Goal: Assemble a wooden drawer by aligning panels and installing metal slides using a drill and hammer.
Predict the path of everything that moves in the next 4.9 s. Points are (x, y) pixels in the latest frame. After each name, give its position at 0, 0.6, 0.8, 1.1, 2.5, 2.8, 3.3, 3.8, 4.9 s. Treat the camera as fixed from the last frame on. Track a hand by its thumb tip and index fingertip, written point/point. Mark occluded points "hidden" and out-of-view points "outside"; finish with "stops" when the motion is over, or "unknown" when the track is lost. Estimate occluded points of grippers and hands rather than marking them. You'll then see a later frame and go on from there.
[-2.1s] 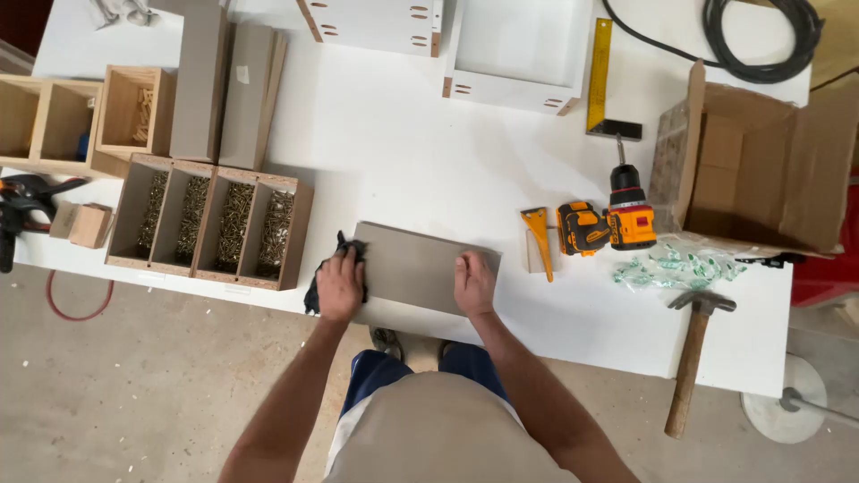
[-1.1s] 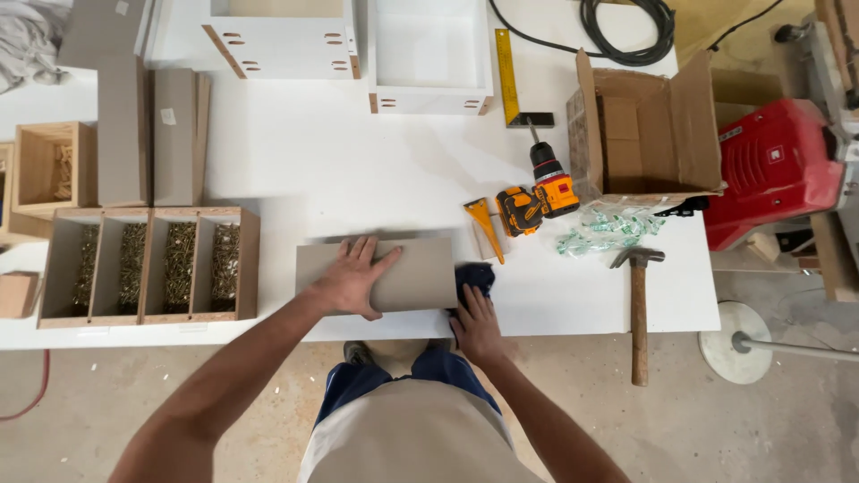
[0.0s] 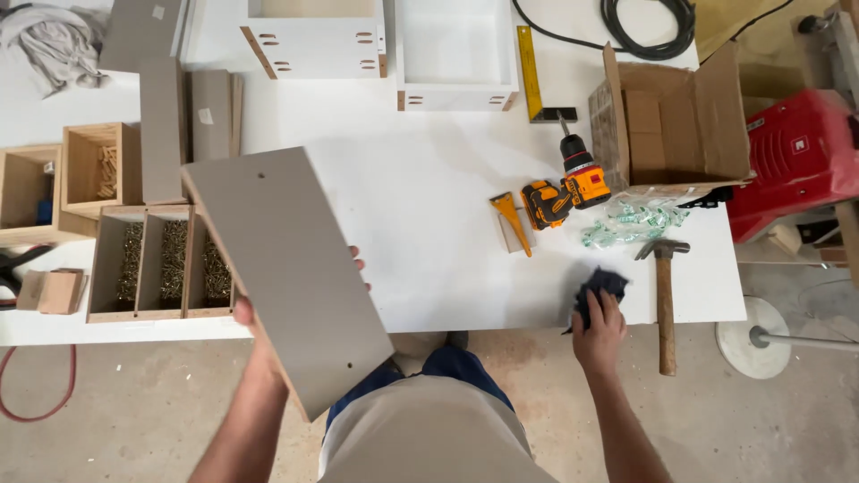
gray rectangular panel with two holes: (295, 275) (406, 252) (416, 226) (413, 247) (404, 256) (405, 259) (397, 253) stops
dark navy cloth: (599, 295) (575, 283) stops
left hand: (267, 291)/(295, 260) (321, 217)/(385, 205) (282, 226)/(349, 219) (383, 227)/(342, 197) (339, 276)/(329, 261) (321, 271)/(314, 262) (72, 208)/(73, 197) (107, 161)/(117, 162) (95, 179)/(118, 159)
right hand: (577, 313)/(589, 292) (510, 192)/(502, 188) (511, 240)/(505, 236) (489, 263)/(482, 253) (458, 254)/(476, 269) (465, 259)/(478, 277) (378, 315)/(393, 326) (378, 310)/(390, 317) (378, 305)/(388, 315)

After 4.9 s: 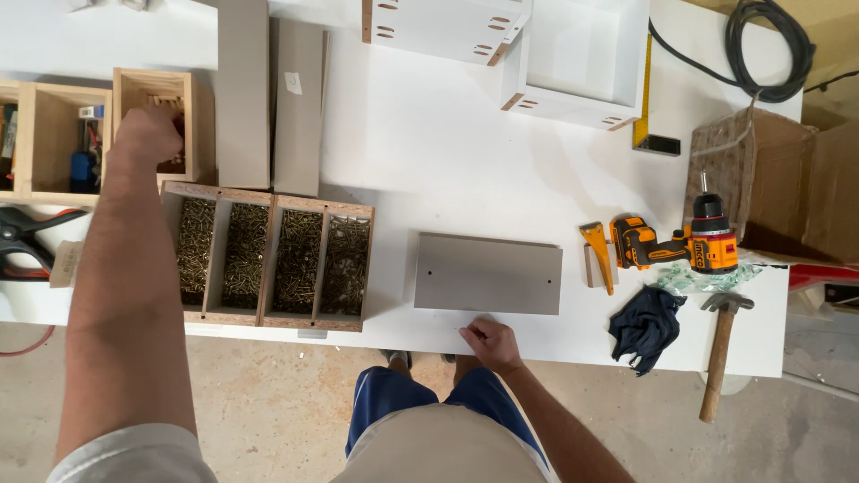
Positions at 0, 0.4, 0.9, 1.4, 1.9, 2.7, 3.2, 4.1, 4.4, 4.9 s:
small wooden dowel: hidden hidden (430, 310) (440, 294) (428, 272) stops
small wooden dowel: hidden hidden hidden hidden hidden (445, 303) (550, 283) stops
left hand: (157, 140)/(179, 114) (160, 141)/(174, 119) (427, 321)/(427, 309) (421, 313)/(420, 306) (429, 318)/(429, 308) (442, 317)/(441, 303) (513, 311)/(509, 296) stops
right hand: (463, 329)/(472, 341) (464, 330)/(474, 342) (436, 328)/(437, 300) (441, 297)/(441, 288) (431, 274)/(433, 270) (451, 297)/(452, 291) (552, 284)/(555, 280) stops

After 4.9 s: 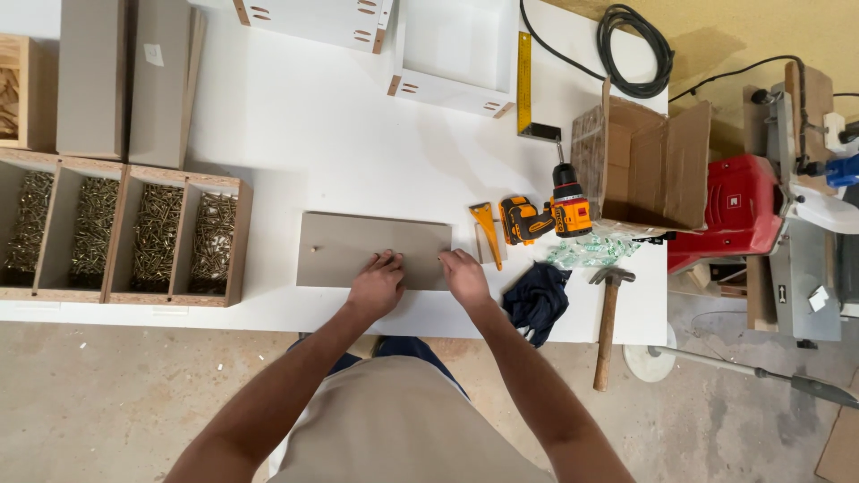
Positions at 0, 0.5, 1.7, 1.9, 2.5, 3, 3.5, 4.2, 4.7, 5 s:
claw hammer with wooden handle: (607, 325) (607, 325) (610, 322) (628, 346) (478, 302) (480, 309) (483, 302) (367, 290) (438, 330) (549, 360)
left hand: (403, 286)/(402, 272) (403, 287)/(403, 271) (419, 260)/(422, 245) (423, 258)/(426, 245) (422, 256)/(421, 247) (423, 255)/(424, 245) (419, 258)/(421, 245) (339, 291)/(335, 274) (354, 291)/(344, 270) (428, 291)/(429, 239)
right hand: (442, 259)/(442, 258) (442, 259)/(441, 263) (602, 299)/(616, 302) (628, 316)/(630, 321) (459, 283)/(471, 283) (460, 288)/(470, 300) (460, 282)/(471, 294) (338, 276)/(352, 271) (424, 317)/(431, 303) (549, 334)/(550, 340)

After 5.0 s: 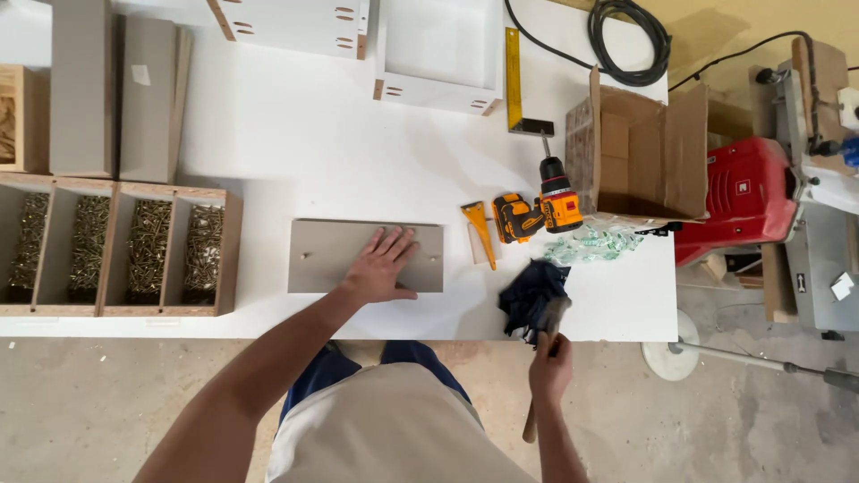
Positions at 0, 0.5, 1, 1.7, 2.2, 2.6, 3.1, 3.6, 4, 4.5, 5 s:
claw hammer with wooden handle: (544, 362) (589, 343) (595, 335) (591, 328) (596, 321) stops
white drawer box with cream bottom: (291, 23) (291, 23) (291, 23) (291, 23) (291, 23) (291, 23) (291, 23) outside (354, 24) (318, 189) (385, 227)
small wooden dowel: (432, 258) (432, 258) (470, 269) (438, 254) (432, 259) (432, 259) (432, 259) hidden hidden hidden hidden
left hand: (417, 296)/(417, 243) (387, 298)/(403, 219) (403, 291)/(445, 222) (392, 298)/(411, 227) (432, 308)/(432, 235) (361, 258)/(361, 242) (296, 311)/(299, 335) (231, 291)/(231, 307) (203, 144)/(218, 149) (330, 247)/(323, 244) (318, 263)/(294, 244)
right hand: (545, 336)/(547, 342) (590, 317)/(596, 324) (592, 307)/(600, 315) (589, 304)/(604, 308) (520, 301)/(503, 299) (429, 279)/(412, 254) (332, 12)/(328, 54) outside/(303, 14) (370, 121)/(361, 123) (438, 275)/(441, 226) (431, 268)/(455, 235)

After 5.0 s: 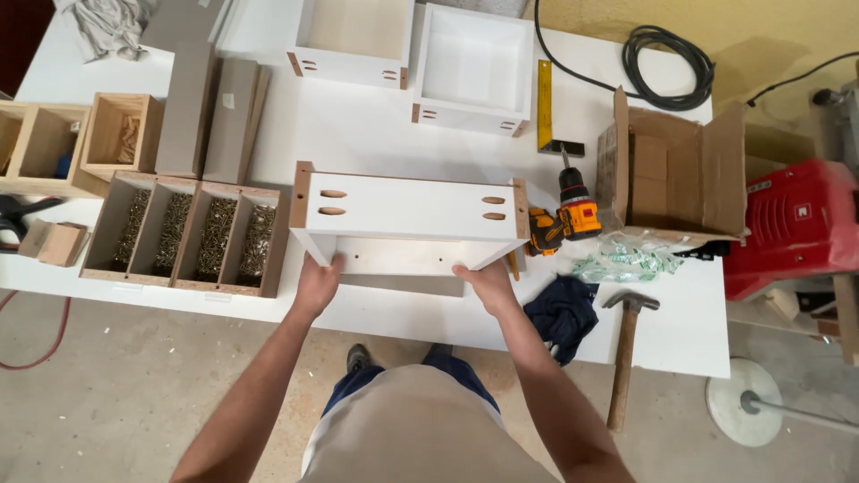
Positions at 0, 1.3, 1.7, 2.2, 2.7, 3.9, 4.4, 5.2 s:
white drawer box with cream bottom: (407, 225) (397, 227) (398, 226) (401, 232) (411, 240) (413, 249) (374, 234) (382, 237)
left hand: (345, 253)/(328, 238) (341, 254)/(332, 244) (343, 257)/(326, 245) (341, 255)/(329, 240) (342, 254)/(338, 240) (345, 259)/(338, 243) (314, 162)/(311, 138) (354, 176)/(349, 165)
right hand: (447, 266)/(474, 240) (442, 267)/(462, 251) (441, 267)/(459, 252) (439, 263)/(453, 258) (193, 181)/(233, 175) (217, 178)/(265, 181) (438, 194)/(455, 200) (438, 198)/(453, 184)

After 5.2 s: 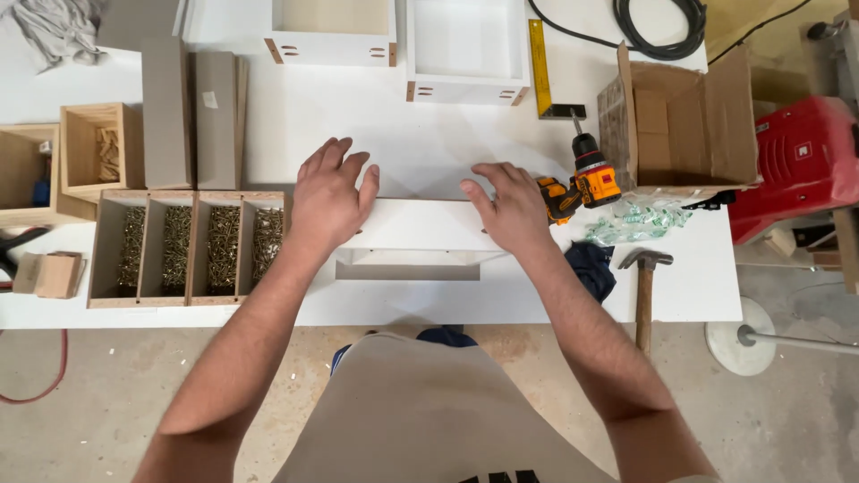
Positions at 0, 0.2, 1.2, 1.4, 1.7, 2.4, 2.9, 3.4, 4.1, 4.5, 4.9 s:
white drawer box with cream bottom: (413, 232) (415, 242) (418, 232) (416, 235) (423, 219) (429, 209) stops
orange and black cordless drill: (584, 184) (584, 184) (584, 184) (584, 184) (584, 184) (584, 187) (566, 321) (448, 369) (433, 346) (436, 330) (450, 323)
left hand: (373, 171)/(363, 160) (373, 171)/(357, 151) (266, 192)/(270, 169) (354, 279)/(341, 249) (361, 255)/(351, 260) (258, 290)/(255, 287) (266, 251)/(268, 241) (262, 238)/(265, 241) (285, 262)/(285, 255) (351, 276)/(354, 271) (366, 270)/(368, 267)
right hand: (463, 184)/(475, 167) (474, 181)/(481, 160) (562, 204)/(551, 203) (465, 271)/(485, 271) (480, 253)/(486, 250) (562, 183)/(581, 173) (548, 313)/(557, 302) (447, 365)/(459, 368) (424, 358)/(440, 354) (423, 343)/(439, 336) (437, 340)/(454, 332)

